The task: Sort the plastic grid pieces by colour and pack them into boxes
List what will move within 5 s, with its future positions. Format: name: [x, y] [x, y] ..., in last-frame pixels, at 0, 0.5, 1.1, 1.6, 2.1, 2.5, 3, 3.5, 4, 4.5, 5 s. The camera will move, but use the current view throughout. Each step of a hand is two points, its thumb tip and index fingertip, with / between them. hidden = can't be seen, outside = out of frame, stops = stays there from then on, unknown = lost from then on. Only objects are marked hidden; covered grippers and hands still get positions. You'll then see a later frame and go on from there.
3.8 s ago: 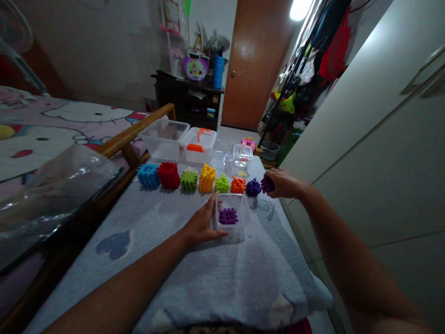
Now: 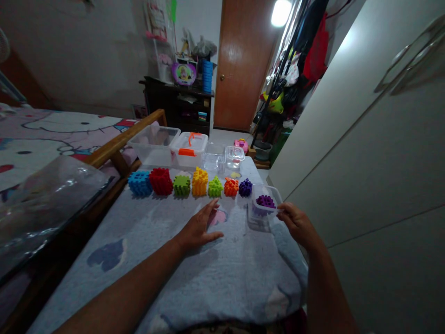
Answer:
purple grid pieces: [265, 202] [272, 200] [273, 197] [269, 191] stops
clear box with pink latches: [234, 161] [234, 161] [234, 161] [234, 161] [234, 161] [234, 161] [235, 158] [243, 152] [231, 174] [207, 236] [207, 235]
clear lid with handle: [234, 153] [234, 153] [234, 153] [234, 153] [234, 153] [234, 153] [234, 151] [243, 145] [232, 163] [207, 226] [207, 225]
left hand: [221, 235]/[218, 199] [220, 233]/[218, 201] [219, 233]/[218, 201] [218, 231]/[220, 203] [224, 221]/[229, 208] [239, 166]/[240, 159] unknown
right hand: [279, 214]/[277, 213] [291, 210]/[287, 211] [290, 211]/[283, 209] [284, 207]/[275, 195] [243, 178]/[234, 172] [244, 165]/[239, 158] [235, 157]/[236, 156] [247, 162]/[243, 155] [238, 207]/[231, 191] [261, 223]/[258, 225] [262, 218]/[260, 221]

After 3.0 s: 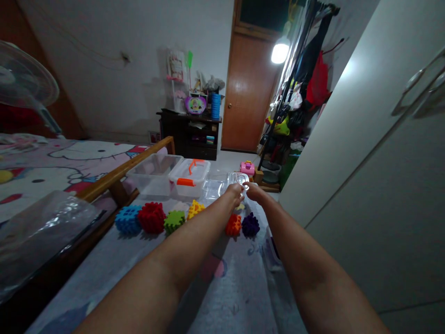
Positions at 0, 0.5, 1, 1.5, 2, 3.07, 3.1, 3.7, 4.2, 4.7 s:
small clear square box: [273, 250] [273, 250] [273, 250] [273, 250] [273, 250] [278, 246] [278, 247] [261, 280] stops
clear box with pink latches: [238, 186] [246, 182] [227, 220] [195, 306] [196, 303] [196, 303] [196, 303] [201, 286] stops
clear lid with handle: [238, 179] [247, 173] [229, 206] [196, 289] [198, 285] [198, 285] [198, 285] [201, 273] stops
right hand: [239, 186]/[239, 184] [252, 192]/[247, 184] [235, 271]/[225, 247] [270, 281]/[266, 283] [272, 271]/[269, 275] [274, 255]/[272, 260] [274, 255]/[272, 260] [224, 263]/[223, 265] [227, 260]/[221, 264] [232, 260]/[227, 259]

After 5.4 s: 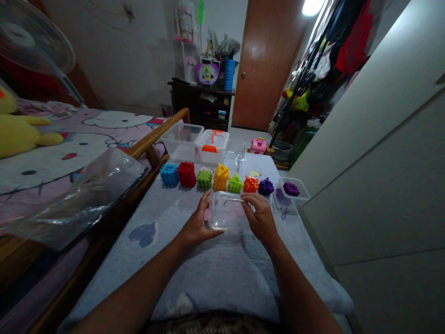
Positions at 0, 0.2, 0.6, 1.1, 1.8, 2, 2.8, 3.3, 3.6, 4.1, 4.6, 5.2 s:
clear box with pink latches: [227, 216] [227, 219] [227, 220] [228, 220] [228, 220] [228, 220] [228, 220] [224, 221] [224, 222] [229, 228] stops
clear lid with handle: [231, 208] [255, 204] [272, 225] [274, 236] stops
dark violet grid pieces: [266, 186] [266, 186] [266, 186] [266, 186] [262, 186] [263, 186] [239, 196] [221, 216] [223, 216] [226, 221] [228, 227] [231, 235]
left hand: [224, 232]/[210, 191] [221, 233]/[212, 194] [218, 234]/[213, 197] [219, 232]/[212, 197] [218, 234]/[212, 197] [219, 234]/[213, 197] [220, 235]/[214, 198] [221, 237]/[214, 198] [221, 237]/[215, 198] [216, 238]/[221, 200] [211, 203]/[213, 199] [218, 207]/[214, 197]
right hand: [243, 202]/[238, 202] [268, 200]/[263, 199] [290, 223]/[281, 219] [275, 207]/[268, 196] [266, 195]/[263, 183] [267, 193]/[263, 184] [242, 207]/[235, 193] [223, 228]/[223, 214] [223, 230]/[227, 219] [231, 232]/[221, 215] [231, 235]/[223, 229] [232, 230]/[228, 230]

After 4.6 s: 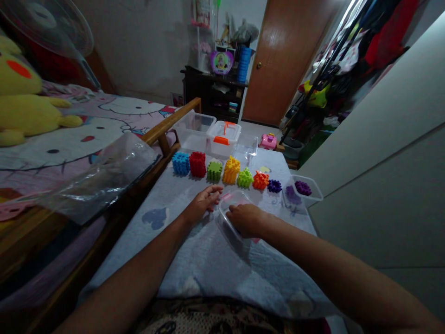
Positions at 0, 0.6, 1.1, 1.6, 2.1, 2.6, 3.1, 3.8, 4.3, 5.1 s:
dark violet grid pieces: [274, 186] [274, 186] [274, 186] [271, 186] [271, 186] [270, 187] [274, 178] [233, 208] [232, 212] [233, 216]
left hand: [221, 195]/[223, 191] [228, 199]/[224, 189] [227, 195]/[225, 189] [227, 199]/[226, 191] stops
right hand: [239, 228]/[231, 221] [240, 223]/[235, 222] [242, 218]/[232, 214] [275, 187]/[271, 182] [276, 190]/[271, 185] [276, 195]/[271, 186] [279, 184]/[276, 177] [233, 202]/[233, 200] [234, 205]/[233, 203] [230, 211]/[229, 211]

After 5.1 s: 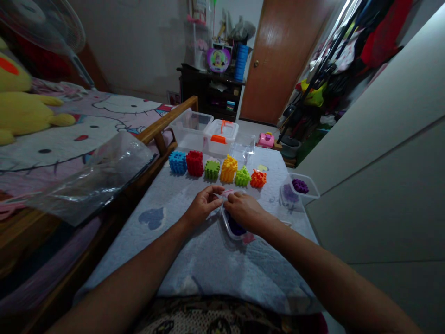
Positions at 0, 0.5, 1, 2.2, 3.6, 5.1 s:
clear box with pink latches: [237, 222] [237, 222] [237, 221] [234, 210] [239, 211] [238, 209]
clear lid with handle: [282, 229] [282, 229] [282, 229] [277, 226] [241, 205] [243, 204]
dark violet grid pieces: [238, 228] [238, 228] [238, 228] [239, 218] [245, 216] [248, 215]
dark violet grid pieces: [231, 215] [232, 212] [234, 210] [227, 204] [232, 206] [233, 205]
left hand: [224, 201]/[224, 193] [225, 201]/[225, 193] [225, 202]/[224, 194] [216, 201]/[211, 192] [226, 197]/[227, 195] [227, 200]/[228, 191]
right hand: [227, 210]/[227, 209] [236, 207]/[233, 208] [258, 201]/[251, 198] [284, 221]/[279, 220] [254, 205]/[264, 188] [247, 223]/[260, 201]

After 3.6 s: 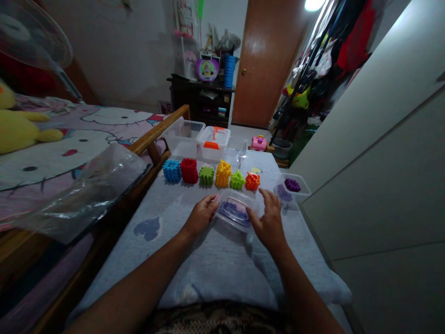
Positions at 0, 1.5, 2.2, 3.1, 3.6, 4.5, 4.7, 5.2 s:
clear box with pink latches: [235, 214] [235, 212] [235, 214] [235, 213] [268, 164] [273, 165] stops
clear lid with handle: [236, 208] [238, 207] [239, 207] [238, 206] [273, 156] [275, 159] stops
dark violet grid pieces: [241, 218] [243, 217] [242, 217] [241, 216] [270, 173] stops
dark violet grid pieces: [228, 210] [229, 208] [229, 208] [230, 209] [262, 165] [271, 164] stops
left hand: [222, 201]/[223, 199] [223, 204]/[224, 196] [220, 204]/[220, 195] [221, 192]/[220, 186] [225, 186]/[228, 190] [230, 199]/[231, 196] stops
right hand: [249, 207]/[258, 190] [244, 225]/[255, 203] [242, 206]/[241, 208] [240, 202]/[240, 206] [277, 154]/[277, 158] [276, 158]/[276, 158] [276, 161]/[276, 161] [277, 162]/[275, 163]

